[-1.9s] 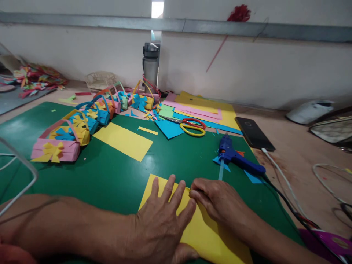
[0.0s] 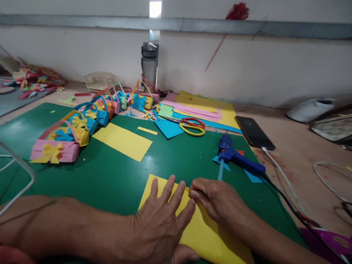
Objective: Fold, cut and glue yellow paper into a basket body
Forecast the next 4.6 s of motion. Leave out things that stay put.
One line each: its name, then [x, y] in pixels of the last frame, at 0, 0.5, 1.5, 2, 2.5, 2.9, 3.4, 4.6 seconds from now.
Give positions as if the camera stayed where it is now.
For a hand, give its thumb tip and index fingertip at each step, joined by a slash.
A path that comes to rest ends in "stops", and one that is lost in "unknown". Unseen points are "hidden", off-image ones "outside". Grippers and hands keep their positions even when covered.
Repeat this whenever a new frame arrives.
left hand: [202, 261]/[194, 200] [195, 258]/[193, 203] [188, 252]/[191, 207] [187, 253]/[195, 211] [192, 257]/[196, 210] [190, 251]/[195, 212] [182, 251]/[186, 204] outside/[201, 252]
right hand: [192, 190]/[197, 199] [195, 191]/[200, 200] [204, 195]/[208, 202] [204, 194]/[208, 202] [213, 196]/[209, 197] outside/[192, 236] outside/[195, 219] outside/[196, 222]

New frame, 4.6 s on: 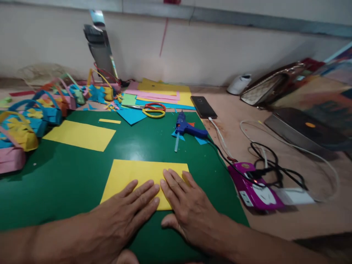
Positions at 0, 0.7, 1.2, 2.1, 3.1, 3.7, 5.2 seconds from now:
folded yellow paper sheet: [149, 183] [147, 185] [147, 186] [150, 185] [146, 177] [145, 179] [148, 173]
left hand: outside/[163, 202] outside/[165, 210] outside/[178, 213] [105, 233]/[123, 204] [136, 205]/[150, 198] [135, 204]/[151, 202] [126, 208]/[135, 198]
right hand: [159, 221]/[161, 184] [173, 253]/[164, 206] [201, 242]/[193, 212] [181, 222]/[177, 215] [165, 198]/[158, 194] [188, 202]/[176, 197] [181, 200]/[169, 197]

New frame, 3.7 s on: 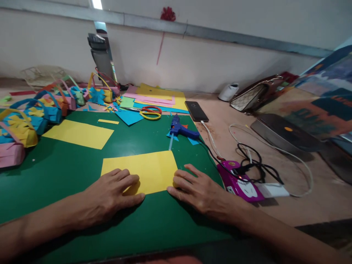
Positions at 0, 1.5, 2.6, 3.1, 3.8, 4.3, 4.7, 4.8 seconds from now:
folded yellow paper sheet: [140, 174] [143, 168] [140, 167] stops
left hand: [130, 197]/[145, 195] [122, 200]/[130, 192] [146, 193]/[146, 185] [142, 186]/[141, 190] [142, 172]/[136, 184] stops
right hand: [179, 194]/[168, 190] [173, 191]/[161, 190] [175, 190]/[174, 193] [162, 187]/[167, 190] [167, 173]/[171, 183] stops

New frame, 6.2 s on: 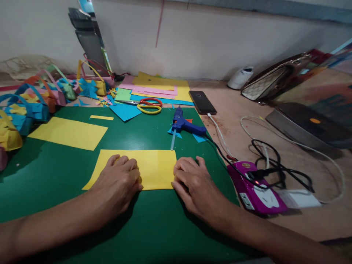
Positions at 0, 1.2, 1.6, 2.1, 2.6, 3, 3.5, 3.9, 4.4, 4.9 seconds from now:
right hand: [177, 178]/[177, 185] [178, 178]/[176, 185] [177, 179]/[176, 185] [177, 178]/[175, 184] [171, 182]/[160, 177] [165, 196]/[146, 184] [202, 192]/[184, 183] [163, 193]/[152, 187] [158, 195]/[143, 190] [181, 197]/[164, 190]

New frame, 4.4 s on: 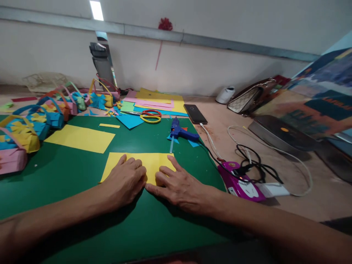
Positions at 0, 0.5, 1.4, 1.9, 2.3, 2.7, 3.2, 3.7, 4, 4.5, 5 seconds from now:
folded yellow paper sheet: [140, 169] [140, 169] [141, 169] [139, 169] [139, 169] [141, 169] [142, 168] [149, 169] stops
left hand: [142, 176]/[139, 182] [144, 176]/[139, 183] [143, 176]/[138, 182] [144, 176]/[139, 183] [143, 176]/[138, 183] [142, 176]/[139, 181] [134, 182]/[133, 187] [122, 182]/[116, 191] [118, 182]/[113, 192] [113, 184]/[107, 195] [112, 182]/[106, 194]
right hand: [161, 190]/[148, 187] [180, 192]/[166, 187] [162, 191]/[150, 185] [182, 190]/[169, 184] [203, 188]/[185, 183] [158, 182]/[158, 185] [151, 181]/[153, 185] [153, 178]/[158, 183] [153, 176]/[159, 184] [149, 178]/[154, 184] [150, 175]/[155, 183]

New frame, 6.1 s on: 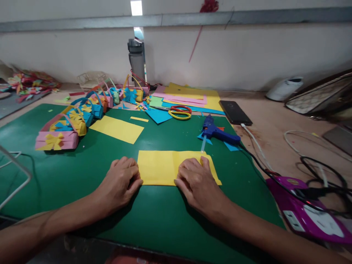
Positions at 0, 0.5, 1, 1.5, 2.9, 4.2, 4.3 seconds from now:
left hand: [140, 175]/[135, 184] [138, 175]/[155, 168] [143, 182]/[171, 184] [136, 182]/[161, 183] [147, 193]/[146, 197] [149, 199]/[154, 189] [139, 195]/[144, 187]
right hand: [177, 176]/[181, 184] [177, 178]/[179, 183] [177, 179]/[179, 184] [177, 178]/[180, 184] [172, 188]/[161, 185] [187, 191]/[175, 187] [188, 191]/[175, 187]

